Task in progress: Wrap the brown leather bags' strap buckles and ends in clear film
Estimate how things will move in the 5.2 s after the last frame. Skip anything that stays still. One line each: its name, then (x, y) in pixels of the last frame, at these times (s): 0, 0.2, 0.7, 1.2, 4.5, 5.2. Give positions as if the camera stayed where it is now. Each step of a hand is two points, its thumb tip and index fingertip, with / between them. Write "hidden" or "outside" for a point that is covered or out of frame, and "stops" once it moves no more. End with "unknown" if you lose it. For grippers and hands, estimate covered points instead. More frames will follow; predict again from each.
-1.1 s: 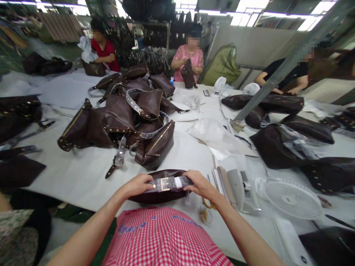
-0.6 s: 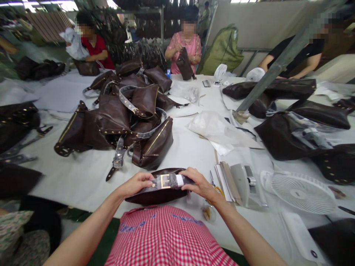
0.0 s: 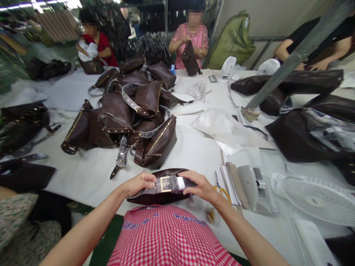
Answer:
brown leather bag with studded strap: (158, 145) (158, 145) (158, 145) (158, 145) (159, 158) (152, 183)
left hand: (156, 188)/(154, 188) (159, 187)/(157, 187) (168, 197)/(172, 172) (136, 195)/(134, 176) (144, 171)/(150, 168) unknown
right hand: (183, 195)/(178, 177) (183, 194)/(179, 178) (180, 193)/(177, 173) (189, 189)/(190, 167) (194, 200)/(191, 193) (133, 173)/(138, 165)

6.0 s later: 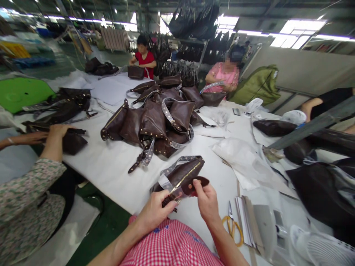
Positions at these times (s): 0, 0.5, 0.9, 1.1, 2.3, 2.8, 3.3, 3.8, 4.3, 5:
brown leather bag with studded strap: (180, 180) (181, 177) (182, 175) (181, 178) (181, 172) (188, 191) (177, 185) (172, 178) (181, 176) (182, 172)
left hand: (177, 202)/(177, 204) (172, 198)/(175, 187) (171, 200)/(167, 210) (176, 210)/(168, 218) (255, 196)/(257, 166) (249, 188)/(244, 190) (230, 195)/(232, 192) (200, 177)/(200, 189) (228, 159)/(226, 164) (217, 171)/(214, 172)
right hand: (193, 179)/(190, 183) (192, 175)/(191, 177) (195, 191)/(187, 177) (180, 199)/(171, 178) unknown

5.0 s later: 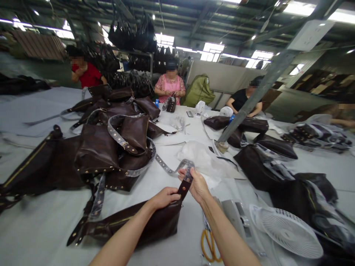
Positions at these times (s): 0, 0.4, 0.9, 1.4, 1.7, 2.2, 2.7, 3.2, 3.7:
brown leather bag with studded strap: (139, 224) (141, 224) (156, 225) (159, 217) (160, 215) (165, 217) (162, 215) (159, 212) (172, 214)
left hand: (180, 199)/(178, 200) (175, 191)/(173, 197) (173, 183)/(172, 188) (177, 169)/(181, 172) (184, 166)/(186, 174) (187, 187)/(187, 196) (171, 137)/(177, 139) (173, 131)/(174, 136) (188, 193)/(187, 201)
right hand: (190, 166)/(186, 169) (183, 174)/(180, 175) (179, 179)/(176, 178) (180, 178)/(176, 177) (177, 178)/(173, 176) (195, 158)/(184, 166) (180, 169)/(177, 174) (171, 187)/(167, 191) (215, 113)/(208, 121)

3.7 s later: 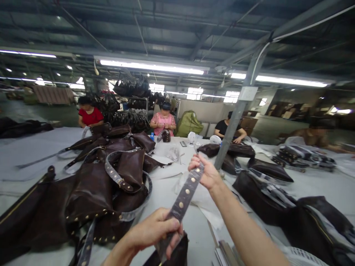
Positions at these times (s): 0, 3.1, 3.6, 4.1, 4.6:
brown leather bag with studded strap: (169, 254) outside outside outside outside
left hand: (182, 228)/(183, 239) (196, 237)/(199, 248) (180, 240)/(180, 249) (180, 234)/(183, 229) (181, 237)/(179, 236)

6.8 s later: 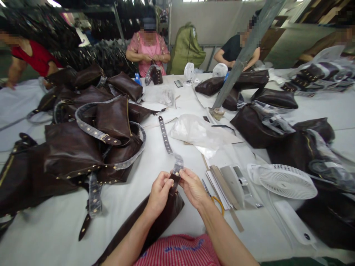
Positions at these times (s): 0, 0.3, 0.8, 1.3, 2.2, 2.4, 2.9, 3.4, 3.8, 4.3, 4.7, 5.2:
brown leather bag with studded strap: (153, 222) (151, 225) (146, 227) (130, 243) (124, 258) (130, 248) (139, 241) (137, 243) (134, 245) stops
left hand: (173, 179)/(171, 183) (171, 180)/(170, 177) (165, 173)/(162, 159) (60, 200)/(117, 175) (129, 230)/(137, 218) (141, 227)/(141, 232) (141, 216)/(145, 221) (145, 216)/(144, 222) (145, 216)/(145, 222) (144, 214)/(144, 221) (144, 213)/(144, 219) (148, 215)/(148, 218)
right hand: (180, 171)/(177, 171) (173, 179)/(175, 180) (162, 188)/(154, 189) (157, 190)/(143, 184) (155, 213)/(140, 206) (154, 220)/(143, 209) (150, 212)/(155, 204) (150, 206)/(158, 205) (149, 209)/(157, 210) (150, 205)/(157, 206) (152, 206)/(158, 202) (152, 207)/(160, 204)

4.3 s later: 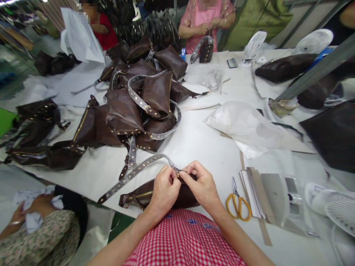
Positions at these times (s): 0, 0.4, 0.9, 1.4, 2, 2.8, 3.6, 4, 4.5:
brown leather bag with studded strap: (164, 194) (165, 194) (163, 195) (163, 195) (163, 196) (170, 196) (177, 197) (180, 200) (180, 198)
left hand: (175, 178)/(175, 182) (174, 177)/(175, 181) (177, 180)/(178, 182) (179, 178)/(178, 181) (179, 179)/(179, 182) (181, 180)/(177, 181) (185, 181)/(177, 184) (191, 190)/(182, 192) (194, 188)/(187, 189)
right hand: (182, 173)/(188, 176) (183, 174)/(189, 173) (183, 175)/(191, 176) (184, 175)/(191, 176) (185, 175)/(187, 176) (197, 181)/(193, 176) (198, 191)/(192, 170) (195, 182)/(191, 181) (195, 184)/(192, 184)

